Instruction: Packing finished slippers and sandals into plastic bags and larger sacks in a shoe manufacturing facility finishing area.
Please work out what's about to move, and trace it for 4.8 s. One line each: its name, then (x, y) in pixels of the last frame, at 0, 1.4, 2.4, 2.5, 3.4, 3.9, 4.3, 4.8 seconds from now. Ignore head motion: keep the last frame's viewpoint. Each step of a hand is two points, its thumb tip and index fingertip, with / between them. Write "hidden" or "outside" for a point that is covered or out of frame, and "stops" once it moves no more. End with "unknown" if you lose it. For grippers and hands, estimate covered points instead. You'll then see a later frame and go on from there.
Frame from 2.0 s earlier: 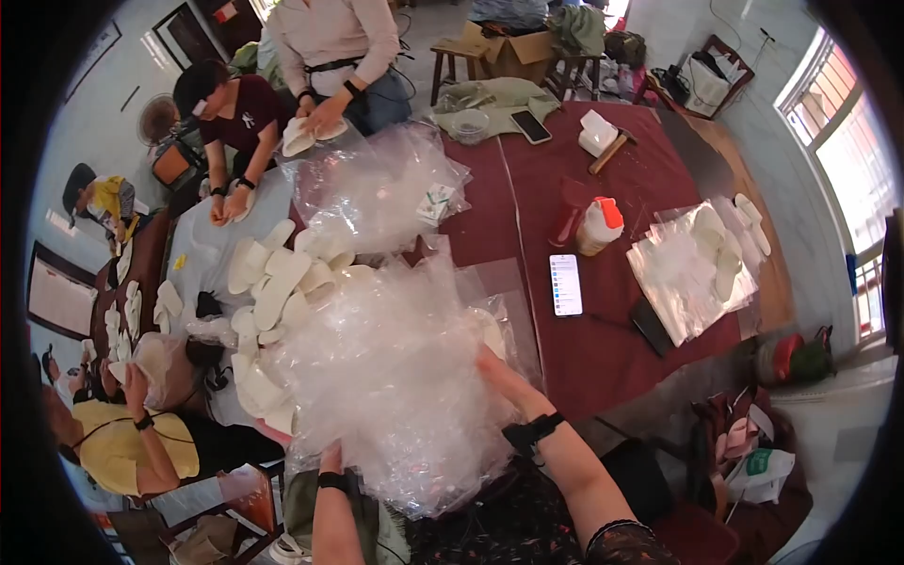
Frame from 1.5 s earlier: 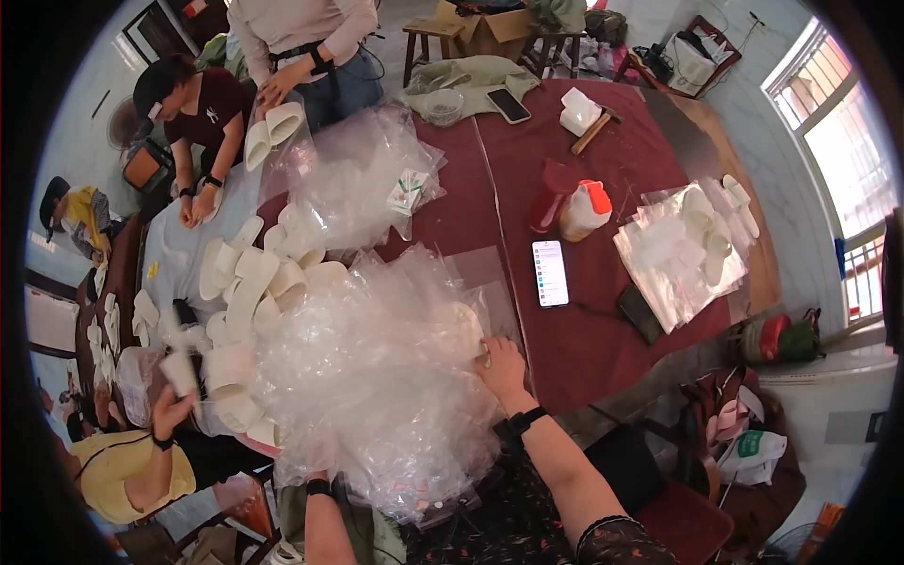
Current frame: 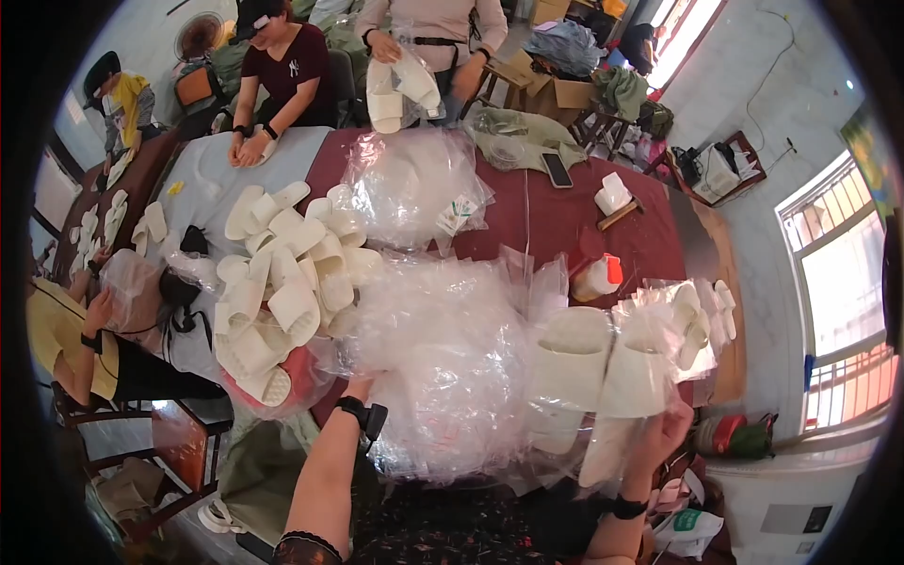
bagged pair of white slippers: (600, 384) (491, 357) stops
single clear plastic bag: (534, 290) (557, 341) (577, 351) (577, 351) (645, 328) (414, 387) (411, 363) (424, 365)
left hand: (383, 379)/(384, 366) (430, 407)/(407, 355) (386, 373)/(387, 363) (378, 376)/(377, 366) (381, 375)/(377, 370) (383, 370)/(394, 359) (346, 349)/(379, 352) (414, 416)/(406, 354)
right hand: (654, 403)/(661, 403) (588, 344)/(595, 332) (448, 420)/(441, 402) (528, 372)/(523, 364) (630, 330)/(629, 328) (454, 437)/(428, 412) (456, 346)/(455, 337) (450, 354)/(453, 339)

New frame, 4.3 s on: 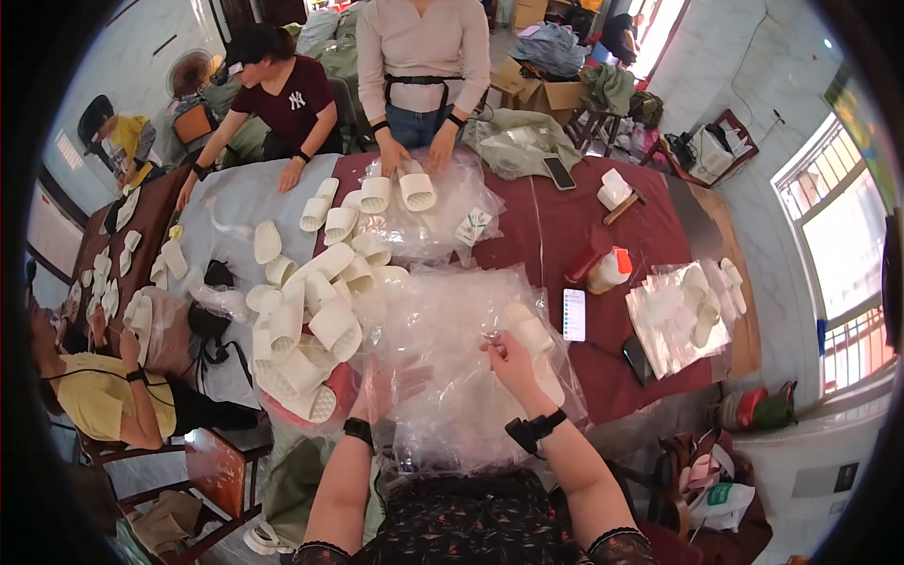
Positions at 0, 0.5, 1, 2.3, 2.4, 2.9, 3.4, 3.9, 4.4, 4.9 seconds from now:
bagged pair of white slippers: (523, 353) (523, 353) (506, 345) (333, 481) (326, 504) (324, 488) hidden hidden hidden hidden
white slide slipper: hidden hidden hidden hidden hidden hidden (316, 322) (330, 323) (426, 387) (479, 361)
white slide slipper: hidden hidden hidden hidden hidden hidden hidden (311, 374) (406, 473) (432, 348)
left hand: (390, 360)/(419, 359) (458, 414)/(446, 358) (453, 420)/(429, 371) (433, 410)/(419, 388) (440, 394)/(429, 377) (479, 405)/(452, 363) (329, 327)/(300, 301) (320, 344)/(317, 333) (415, 428)/(396, 415) (455, 360)/(452, 358)
right hand: (489, 346)/(488, 338) (485, 354)/(486, 340) (502, 371)/(518, 349) (343, 485)/(326, 466) (325, 508)/(302, 493) (475, 387)/(464, 368) (480, 394)/(478, 365) (472, 393)/(472, 362) (487, 391)/(482, 364) (538, 382)/(534, 372)

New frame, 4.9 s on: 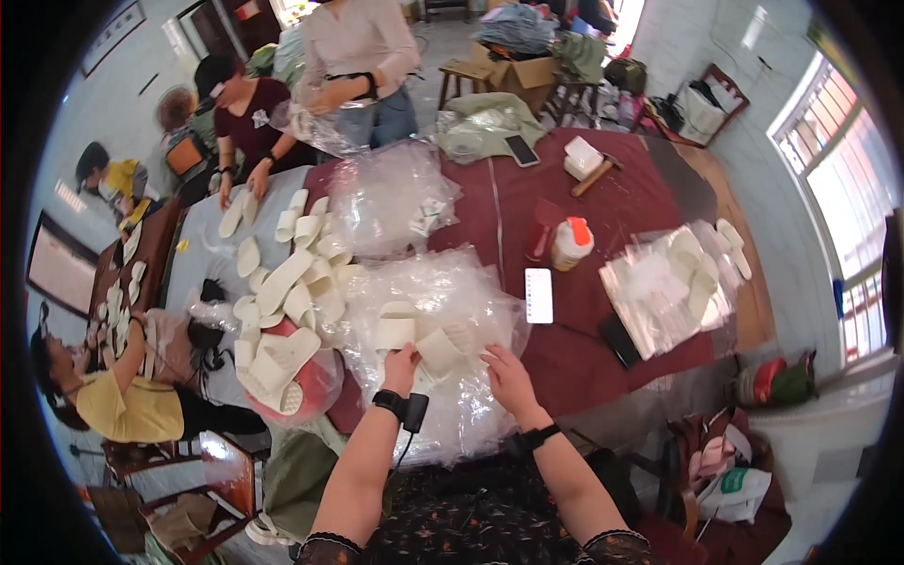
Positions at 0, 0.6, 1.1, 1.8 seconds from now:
white slide slipper: (397, 336) (404, 354) stops
chair with black seat and red back: (636, 501) (607, 545) (609, 554) outside
left hand: (423, 348)/(421, 346) (380, 389)/(377, 378) (364, 479)/(365, 472) (397, 498)/(398, 491)
right hand: (498, 370)/(493, 358) outside outside outside

